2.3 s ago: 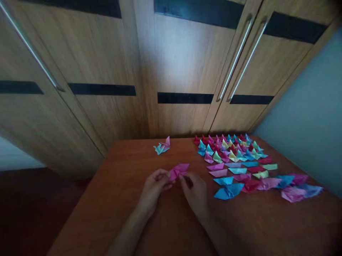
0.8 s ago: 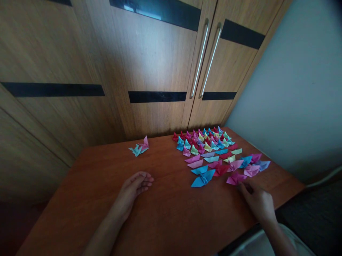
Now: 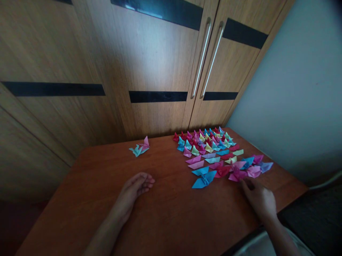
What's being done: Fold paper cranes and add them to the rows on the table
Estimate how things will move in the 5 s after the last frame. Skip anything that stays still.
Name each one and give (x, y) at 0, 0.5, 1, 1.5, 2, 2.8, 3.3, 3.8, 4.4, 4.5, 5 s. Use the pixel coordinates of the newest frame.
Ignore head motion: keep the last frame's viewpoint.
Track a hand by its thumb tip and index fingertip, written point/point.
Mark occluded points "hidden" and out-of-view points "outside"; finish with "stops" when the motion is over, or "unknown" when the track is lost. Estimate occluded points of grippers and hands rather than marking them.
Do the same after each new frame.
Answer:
mint green paper crane: (137, 151) (137, 151) (137, 151) (136, 153) (144, 173) (149, 182) (150, 180) (151, 184) (150, 180) stops
left hand: (148, 176)/(151, 179) (148, 176)/(152, 179) (133, 166)/(133, 167) (136, 153)/(133, 160) (140, 175)/(141, 181) (147, 184)/(149, 190) (145, 181)/(146, 187) (145, 185)/(145, 191) (149, 181)/(148, 186) (149, 181)/(149, 185) (147, 182)/(146, 187)
right hand: (241, 182)/(244, 180) (246, 188)/(251, 185) (152, 179)/(149, 181) (154, 178)/(151, 175) (157, 173)/(155, 168) (153, 183)/(151, 187) (157, 178)/(156, 183) (159, 180)/(159, 182) (155, 178)/(155, 185) (154, 179)/(155, 185) (157, 178)/(158, 181)

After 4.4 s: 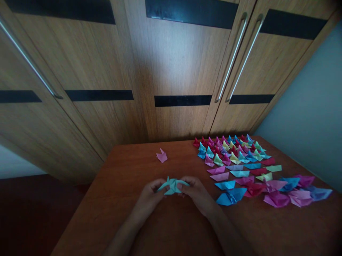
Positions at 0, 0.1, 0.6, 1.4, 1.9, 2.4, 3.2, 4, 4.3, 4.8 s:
mint green paper crane: (173, 186) (173, 186) (173, 187) (173, 186) (171, 181) (173, 182) (172, 179) (172, 185) stops
left hand: (172, 187)/(170, 191) (172, 187)/(171, 191) (170, 188)/(169, 193) (163, 187)/(162, 195) (157, 183)/(156, 189) (158, 185)/(157, 194) (158, 181)/(157, 187) (167, 184)/(167, 188) (169, 185)/(170, 190) (167, 183)/(169, 189)
right hand: (178, 185)/(177, 191) (177, 185)/(177, 192) (180, 185)/(180, 188) (188, 181)/(188, 190) (189, 178)/(190, 186) (192, 178)/(192, 186) (191, 172)/(191, 180) (179, 179)/(178, 182) (176, 181)/(175, 185) (181, 180)/(180, 184)

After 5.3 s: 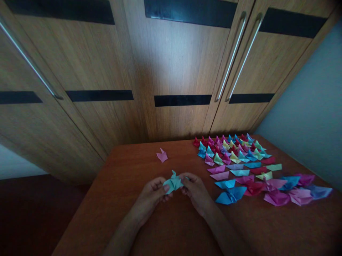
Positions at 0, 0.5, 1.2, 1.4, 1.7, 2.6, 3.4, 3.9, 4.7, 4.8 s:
mint green paper crane: (173, 183) (172, 184) (174, 186) (173, 184) (168, 174) (185, 181) (263, 211) (258, 204) stops
left hand: (170, 185)/(168, 191) (165, 184)/(165, 185) (160, 186)/(160, 189) (161, 184)/(161, 186) (160, 175)/(160, 177) (157, 172)/(166, 178) (165, 177)/(169, 178) (166, 179)/(170, 179) stops
right hand: (180, 177)/(177, 180) (181, 180)/(180, 181) (188, 175)/(185, 184) (187, 175)/(184, 183) (185, 171)/(185, 172) (193, 189)/(190, 190) (269, 221)/(267, 217) (265, 211)/(265, 210) (270, 214)/(272, 213) (262, 215)/(264, 213)

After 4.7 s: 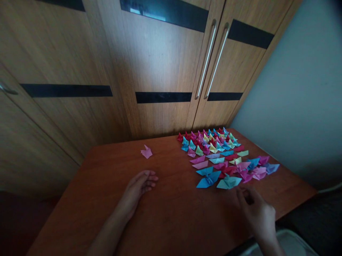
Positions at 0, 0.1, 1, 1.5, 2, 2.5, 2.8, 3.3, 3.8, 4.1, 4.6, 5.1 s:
light pink paper crane: (146, 152) (146, 152) (149, 152) (165, 175) (161, 181) (160, 184) (160, 185) (160, 186) (161, 185) (161, 186) (160, 187) (158, 177)
left hand: (150, 174)/(154, 175) (150, 174)/(154, 175) (150, 152)/(152, 152) (155, 181)/(160, 180) (154, 182)/(154, 177) (157, 187)/(159, 191) (158, 188)/(159, 195) (157, 188)/(159, 191) (155, 186)/(158, 192) (155, 188)/(158, 192) (151, 189)/(150, 196) (148, 183)/(148, 188)
right hand: (237, 190)/(239, 189) (231, 191)/(233, 190) (163, 181)/(163, 185) (178, 166)/(172, 178) (168, 177)/(166, 177) (164, 182)/(161, 185) (164, 184)/(160, 187) (164, 184)/(163, 190) (168, 182)/(167, 187) (171, 180)/(169, 185) (175, 179)/(176, 186) (173, 173)/(170, 179)

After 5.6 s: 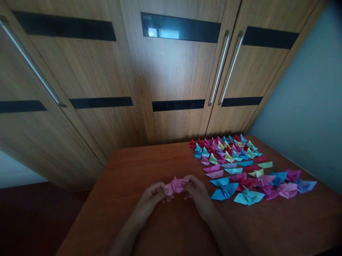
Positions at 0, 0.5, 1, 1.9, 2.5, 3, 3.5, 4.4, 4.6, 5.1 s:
light pink paper crane: (176, 186) (173, 188) (174, 188) (174, 185) (176, 185) (168, 181) (173, 184) (180, 185) stops
left hand: (170, 188)/(172, 194) (170, 188)/(171, 193) (171, 188)/(172, 194) (168, 187)/(170, 192) (167, 187)/(171, 190) (161, 183)/(163, 187) (167, 185)/(166, 193) (174, 191)/(174, 197) stops
right hand: (182, 182)/(183, 184) (178, 188)/(179, 190) (180, 185)/(178, 188) (186, 180)/(186, 185) (189, 176)/(185, 183) (180, 190)/(179, 190) (184, 188)/(177, 179) (183, 185)/(181, 190) (184, 184)/(183, 189) (185, 183)/(185, 188)

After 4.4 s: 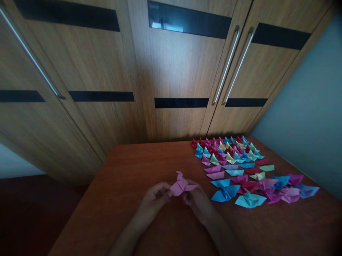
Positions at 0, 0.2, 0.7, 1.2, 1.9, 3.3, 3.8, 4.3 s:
light pink paper crane: (180, 186) (180, 185) (181, 186) (173, 183) (177, 189) (174, 189) (172, 186) (175, 189)
left hand: (174, 192)/(174, 198) (174, 191)/(175, 196) (174, 192)/(175, 197) (168, 185)/(169, 191) (173, 194)/(176, 188) (172, 190)/(174, 185) (169, 185)/(170, 189) (172, 187)/(171, 196)
right hand: (183, 186)/(180, 190) (185, 185)/(183, 189) (185, 183)/(185, 189) (183, 187)/(178, 175) (180, 183)/(176, 185) (184, 181)/(181, 183) (186, 180)/(184, 182) (181, 184)/(180, 185)

